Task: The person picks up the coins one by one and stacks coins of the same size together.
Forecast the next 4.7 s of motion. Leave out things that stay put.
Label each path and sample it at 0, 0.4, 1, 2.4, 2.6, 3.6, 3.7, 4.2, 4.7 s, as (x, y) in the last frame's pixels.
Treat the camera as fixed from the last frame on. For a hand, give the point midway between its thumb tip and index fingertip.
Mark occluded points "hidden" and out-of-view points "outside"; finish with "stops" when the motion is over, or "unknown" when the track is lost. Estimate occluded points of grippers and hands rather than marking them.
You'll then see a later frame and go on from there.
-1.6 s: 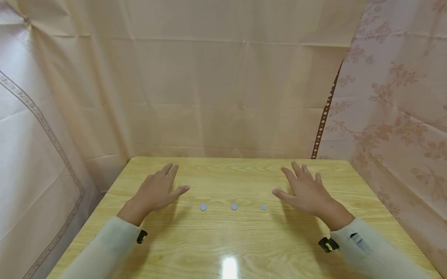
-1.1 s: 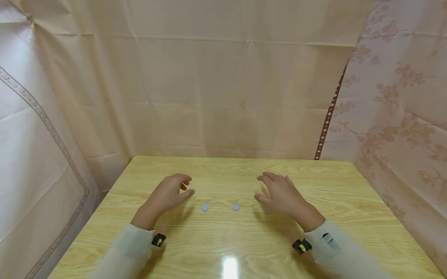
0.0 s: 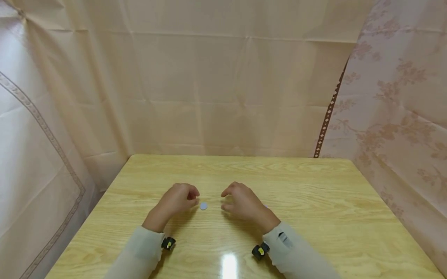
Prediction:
large silver coin: (203, 206) (203, 206) (204, 207) (205, 206) (205, 206) (207, 204) (207, 204) (210, 206) (213, 206)
left hand: (199, 200) (202, 206) (202, 207) (204, 207) stops
right hand: (222, 202) (213, 206) (207, 206) (207, 207) (207, 207) (207, 206) (207, 206) (211, 209) (222, 207)

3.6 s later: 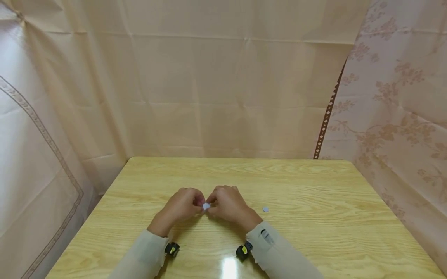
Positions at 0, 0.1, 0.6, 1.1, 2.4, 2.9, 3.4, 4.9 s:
large silver coin: (206, 206) (206, 206) (209, 208) (212, 207) (220, 220) (228, 231) (232, 239) (232, 233)
left hand: (205, 208) (205, 208) (208, 210) (206, 209) (217, 222) (225, 231) (230, 240) (224, 228)
right hand: (206, 208) (206, 208) (210, 210) (221, 208) (222, 221) (231, 231) (236, 239) (236, 232)

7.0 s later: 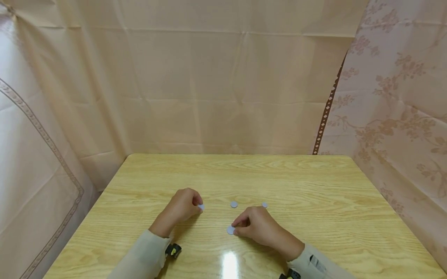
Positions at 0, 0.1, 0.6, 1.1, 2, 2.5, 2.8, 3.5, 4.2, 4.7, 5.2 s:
large silver coin: (201, 207) (201, 207) (202, 206) (203, 208) (204, 210) (206, 211) (208, 212) (215, 216) (221, 223) (227, 227) (226, 227)
left hand: (202, 209) (202, 209) (202, 209) (204, 210) (203, 212) (205, 213) (208, 214) (214, 219) (221, 226) (225, 230) (226, 230)

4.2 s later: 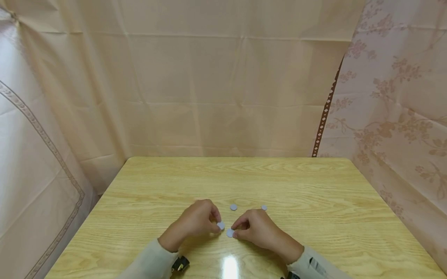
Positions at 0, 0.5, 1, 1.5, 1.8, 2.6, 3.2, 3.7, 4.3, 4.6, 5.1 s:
large silver coin: (221, 226) (226, 230) (226, 230) (228, 230) (228, 230) (229, 232) (229, 231) (229, 232) (228, 231) (227, 231) (222, 228)
left hand: (220, 228) (225, 232) (225, 233) (227, 234) (227, 234) (227, 234) (228, 234) (226, 234) (226, 234) (225, 233) (220, 231)

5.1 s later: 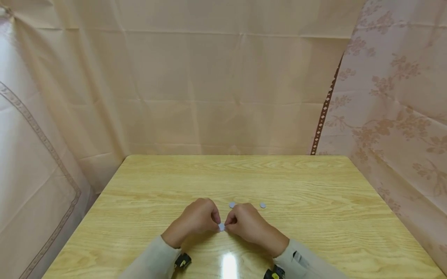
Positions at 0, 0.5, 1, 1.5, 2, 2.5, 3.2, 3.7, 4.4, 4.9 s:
left hand: (219, 229) (214, 225) stops
right hand: (226, 227) (220, 224) (219, 222) (219, 222) (222, 215) (227, 210) (231, 206) (232, 207) (233, 210) (234, 214)

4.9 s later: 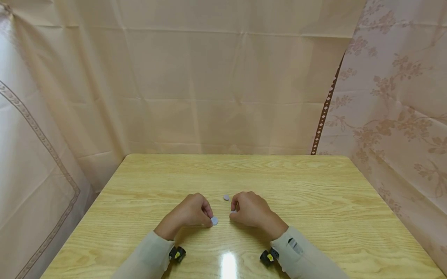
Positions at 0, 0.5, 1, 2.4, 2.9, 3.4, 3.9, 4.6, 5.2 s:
large silver coin: (233, 212) (234, 212) (234, 213) (233, 215) (232, 216) (231, 218) (233, 221) stops
right hand: (234, 213) (234, 214) (235, 215) (235, 216) (233, 217) (233, 220) (233, 223) stops

